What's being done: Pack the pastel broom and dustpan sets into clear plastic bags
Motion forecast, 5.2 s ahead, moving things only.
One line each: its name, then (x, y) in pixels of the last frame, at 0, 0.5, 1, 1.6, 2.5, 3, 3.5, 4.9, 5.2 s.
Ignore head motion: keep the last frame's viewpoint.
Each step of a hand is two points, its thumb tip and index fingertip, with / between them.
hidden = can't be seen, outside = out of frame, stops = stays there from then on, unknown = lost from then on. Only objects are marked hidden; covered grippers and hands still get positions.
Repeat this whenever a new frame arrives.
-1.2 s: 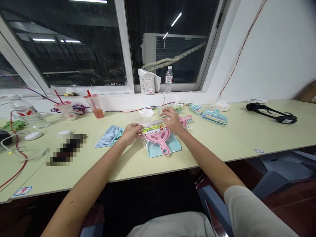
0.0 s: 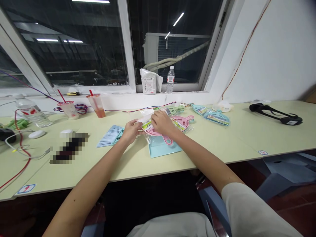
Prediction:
bagged pink broom and dustpan set: (155, 130) (154, 128) (154, 126) (155, 125) (154, 124) (150, 121) (150, 117) (177, 122) (177, 123)
left hand: (144, 124)/(142, 122) (143, 124)/(142, 123) (143, 123)/(141, 121) (143, 123)/(142, 121) (142, 121)/(139, 121) (139, 120)/(135, 122) (142, 121)/(138, 120) (138, 119)/(140, 121) (139, 120)/(141, 122)
right hand: (152, 119)/(151, 120) (156, 116)/(156, 118) (162, 112)/(160, 112) (161, 111)/(162, 114) (159, 110)/(159, 112) (155, 109)/(158, 108) (163, 123)/(159, 119) (192, 122)/(189, 120) (191, 123)/(188, 121)

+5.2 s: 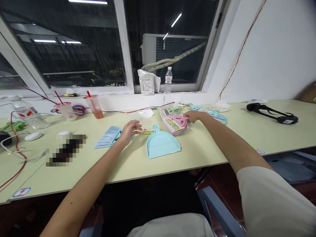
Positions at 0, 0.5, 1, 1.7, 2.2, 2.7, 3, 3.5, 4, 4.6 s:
light blue hand broom: (109, 137) (109, 137) (109, 137) (109, 137) (109, 137) (109, 137) (109, 137) (109, 137) (109, 137) (114, 133)
clear plastic bag: hidden hidden hidden (141, 122) (139, 120) (136, 118) (137, 120) (135, 119) (150, 121) (154, 122)
left hand: (137, 121)/(139, 122) (137, 121)/(139, 123) (140, 129)/(140, 127) (137, 134)/(139, 132) (133, 124)/(130, 127) (128, 121)/(126, 115) (130, 123)/(127, 121) (124, 121)/(126, 115) (141, 124)/(143, 119) (131, 138)/(133, 136)
right hand: (190, 124)/(187, 121) (191, 124)/(188, 122) (189, 124)/(184, 119) (155, 127)/(153, 123) (156, 130)/(157, 126) (157, 127)/(157, 126) (158, 122)/(156, 123) (162, 121)/(160, 122) (160, 117)/(161, 118) (163, 121)/(165, 115)

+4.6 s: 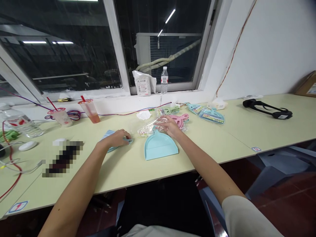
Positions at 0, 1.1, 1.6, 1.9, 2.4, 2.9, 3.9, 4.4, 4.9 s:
light blue dustpan: (160, 145) (160, 145) (160, 145) (160, 145) (160, 145) (159, 146) (148, 148) (149, 142) (149, 147)
light blue hand broom: (111, 139) (114, 148) (115, 150) (112, 149) (119, 152) (120, 149) (144, 138) (148, 135) (147, 140)
clear plastic bag: (151, 126) (164, 117) (143, 123) (139, 121) (141, 124) (141, 124) hidden hidden hidden
left hand: (128, 143)/(131, 140) (132, 133)/(130, 130) (131, 135)/(130, 134) (129, 133)/(127, 133) (138, 132)/(132, 132) (137, 129)/(130, 126) (143, 115)/(142, 115) (145, 123)/(143, 123) (148, 128)/(146, 129)
right hand: (160, 124)/(162, 118) (165, 120)/(168, 116) (147, 120)/(148, 115) (145, 118)/(147, 114) (158, 127)/(157, 126) (162, 137)/(161, 135) (148, 123)/(147, 129) (150, 128)/(148, 124) (147, 131)/(149, 129)

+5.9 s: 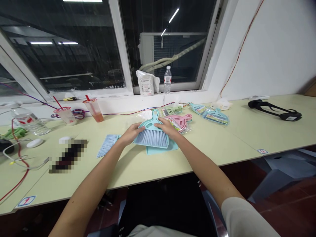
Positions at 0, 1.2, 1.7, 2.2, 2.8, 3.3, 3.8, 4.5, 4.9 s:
light blue dustpan: (152, 140) (153, 132) (154, 130) (157, 128) (159, 126) (156, 129) (157, 127) (155, 130) (155, 130)
light blue hand broom: (153, 133) (154, 127) (155, 125) (157, 123) (159, 122) (157, 125) stops
yellow-green label card: (146, 134) (146, 134) (146, 134) (146, 134) (145, 133) (144, 133) (132, 119) (152, 128) (152, 128)
left hand: (147, 126)/(149, 127) (141, 123)/(141, 117) (136, 125)/(139, 125) (137, 131)/(142, 121) (141, 131)/(143, 131) (141, 133)/(141, 131) (124, 112)/(124, 112) (146, 120)/(146, 120) (145, 120)/(145, 121)
right hand: (154, 124)/(156, 123) (157, 120)/(157, 120) (160, 119)/(159, 119) (162, 118)/(163, 119) (166, 118)/(165, 118) (162, 119)/(163, 120) (163, 119)/(164, 119) (160, 122)/(160, 121) (160, 122)/(159, 121)

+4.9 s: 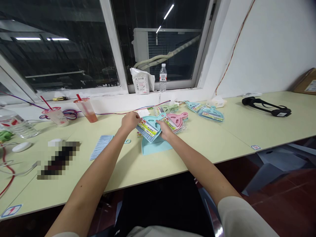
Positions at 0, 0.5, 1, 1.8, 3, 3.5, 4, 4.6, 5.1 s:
light blue dustpan: (151, 130) (151, 130) (152, 130) (149, 127) (128, 119) (123, 119) (123, 119) (132, 124) (133, 124)
light blue hand broom: (153, 124) (153, 124) (154, 124) (151, 122) (131, 116) (125, 115) (125, 116) (135, 121) (136, 122)
clear plastic bag: hidden hidden hidden hidden hidden (142, 119) (149, 117) (159, 114) (161, 114)
yellow-green label card: (147, 128) (147, 128) (150, 129) (146, 125) (126, 118) (121, 117) (121, 118) (129, 123) (130, 123)
left hand: (140, 120)/(140, 120) (140, 120)/(138, 121) (151, 130)/(146, 123) (135, 119)/(134, 117) (121, 122)/(122, 120) (117, 122)/(117, 120) (116, 123)/(117, 121) (123, 126)/(125, 123) (124, 126)/(125, 124)
right hand: (155, 121)/(155, 121) (155, 121)/(155, 121) (156, 121)/(155, 121) (156, 120)/(155, 119) (158, 107)/(157, 108) (139, 116)/(144, 116) unknown

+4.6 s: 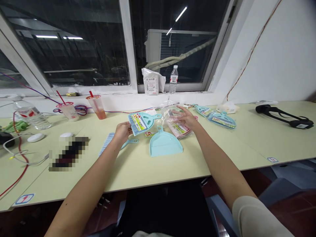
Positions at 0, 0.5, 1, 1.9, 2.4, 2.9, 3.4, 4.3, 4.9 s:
light blue dustpan: (142, 124) (143, 124) (142, 124) (142, 125) (145, 126) (149, 125) (149, 124) (152, 124) (154, 132)
light blue hand broom: (145, 120) (146, 122) (145, 122) (146, 122) (149, 124) (153, 124) (153, 123) (156, 123) (157, 129)
clear plastic bag: (170, 115) (171, 116) (171, 114) (169, 118) (168, 123) (164, 125) (159, 125) (151, 125) (154, 133)
yellow-green label card: (139, 122) (140, 123) (138, 123) (139, 123) (142, 124) (146, 124) (146, 123) (149, 124) (152, 132)
left hand: (133, 125)/(134, 122) (134, 126)/(135, 123) (132, 125)/(133, 123) (132, 125)/(134, 123) (136, 125)/(137, 124) (139, 124)/(141, 123) (138, 122)/(141, 122) (138, 124)/(134, 122) (136, 125)/(131, 113)
right hand: (178, 119)/(178, 107) (179, 122)/(177, 106) (180, 122)/(177, 106) (179, 124)/(174, 111) (172, 122)/(168, 114) (164, 122)/(163, 119) (167, 117)/(162, 118) (169, 118)/(168, 120) (168, 119)/(167, 121)

